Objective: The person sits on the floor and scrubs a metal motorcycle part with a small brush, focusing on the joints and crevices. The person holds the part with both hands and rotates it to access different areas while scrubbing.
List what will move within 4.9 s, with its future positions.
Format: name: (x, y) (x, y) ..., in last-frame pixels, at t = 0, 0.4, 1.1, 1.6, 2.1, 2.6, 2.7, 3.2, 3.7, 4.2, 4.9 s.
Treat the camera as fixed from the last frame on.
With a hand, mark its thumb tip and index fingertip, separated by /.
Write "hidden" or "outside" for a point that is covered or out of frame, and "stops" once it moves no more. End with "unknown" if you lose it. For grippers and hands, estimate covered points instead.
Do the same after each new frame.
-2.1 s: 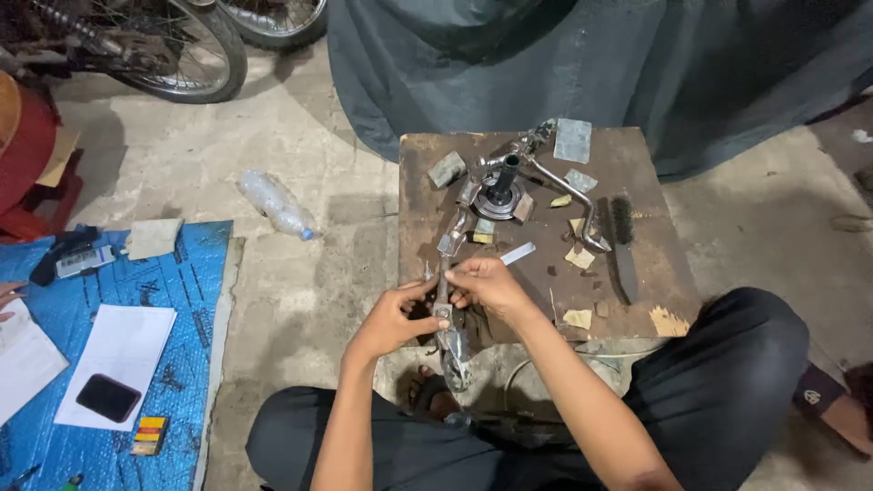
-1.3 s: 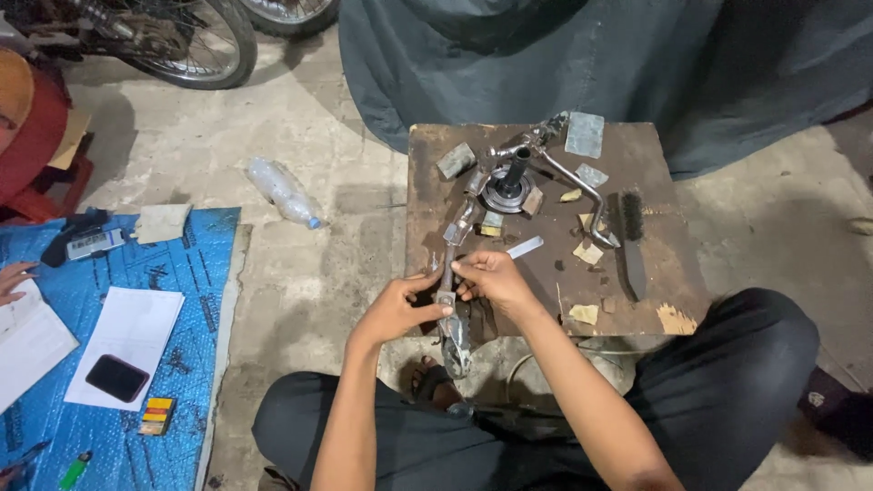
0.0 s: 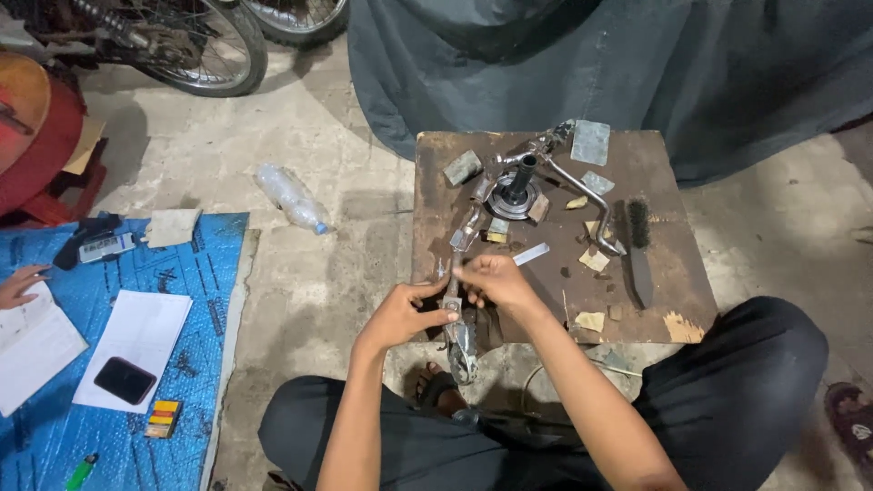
left hand: (460, 318)/(448, 283) (459, 317)/(449, 285) (456, 320)/(448, 284) (445, 290)/(445, 271) (445, 285)/(446, 269) (443, 280)/(447, 268) (441, 279)/(445, 269) (440, 287)/(444, 268) (455, 296)/(443, 259) (470, 321)/(450, 256) (471, 324)/(450, 255)

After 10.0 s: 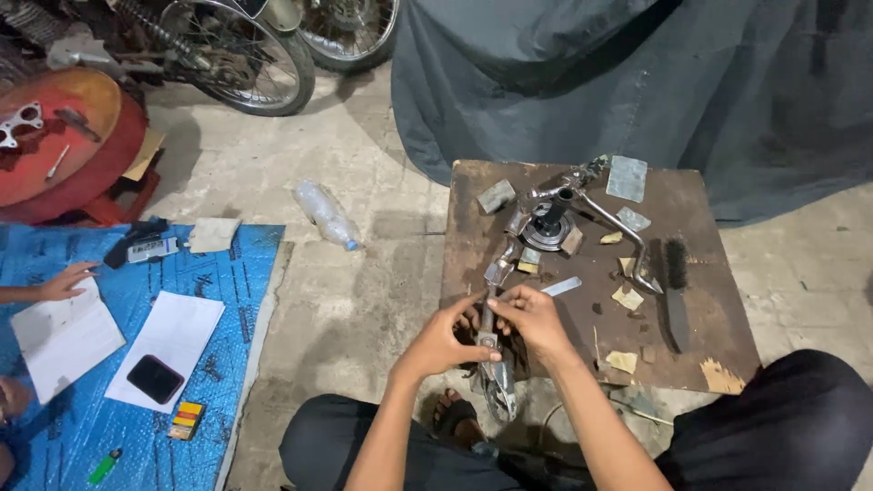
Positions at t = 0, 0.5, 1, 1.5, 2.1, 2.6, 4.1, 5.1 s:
right hand: (493, 305)/(499, 303) (494, 312)/(501, 315) (490, 320)/(497, 301) (483, 321)/(504, 306) (487, 317)/(507, 305) (486, 312)/(503, 306) (484, 312)/(500, 298) (488, 319)/(502, 295)

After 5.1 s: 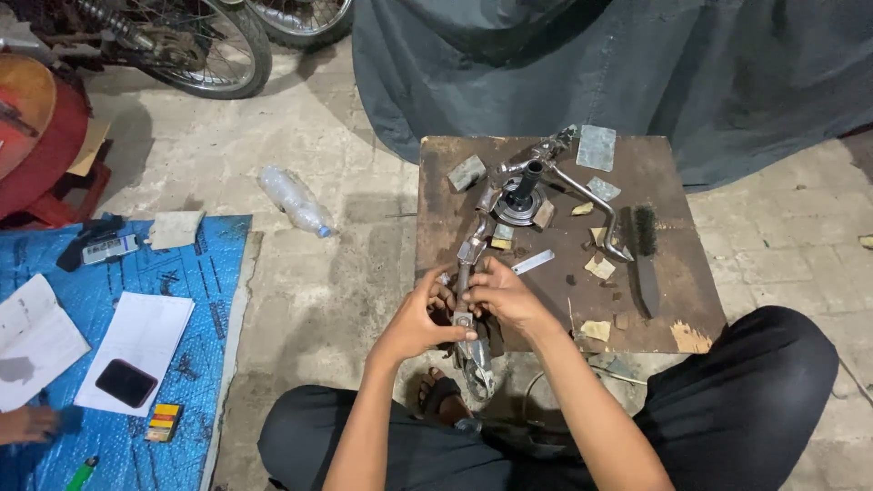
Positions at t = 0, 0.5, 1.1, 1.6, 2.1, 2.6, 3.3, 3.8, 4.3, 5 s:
left hand: (474, 338)/(453, 266) (472, 335)/(453, 266) (471, 336)/(451, 266) (472, 337)/(451, 267) (471, 337)/(453, 267) (473, 338)/(453, 269) (464, 301)/(463, 287) (464, 301)/(466, 294) (460, 294)/(464, 297) (479, 314)/(460, 263)
right hand: (462, 295)/(475, 269) (471, 303)/(472, 296) (468, 290)/(473, 285) (465, 304)/(473, 280) (466, 298)/(478, 286) (469, 296)/(477, 297) (475, 301)/(475, 291) (473, 306)/(475, 292) (473, 299)/(472, 294) (468, 298)/(467, 292)

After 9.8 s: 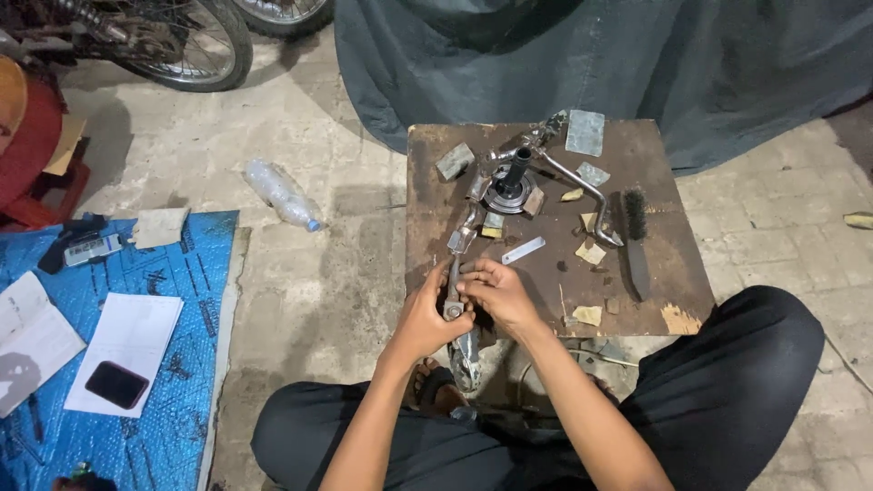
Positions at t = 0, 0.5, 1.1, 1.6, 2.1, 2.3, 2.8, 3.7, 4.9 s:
chrome motorcycle footrest assembly: (472, 215) (474, 215) (474, 214) (474, 214) (475, 212) (475, 214) (472, 214) (478, 214) (469, 238)
left hand: (473, 316)/(454, 261) (472, 318)/(453, 262) (472, 318)/(455, 260) (469, 320)/(455, 257) (463, 317)/(454, 258) (463, 317)/(453, 254) (465, 320)/(453, 251) (467, 309)/(457, 256) (467, 353)/(449, 266)
right hand: (459, 286)/(463, 271) (458, 294)/(461, 275) (475, 295)/(455, 279) (459, 301)/(455, 275) (451, 306)/(450, 283) (447, 317)/(447, 286) (440, 320)/(460, 292) (432, 309)/(468, 280) (453, 301)/(455, 294)

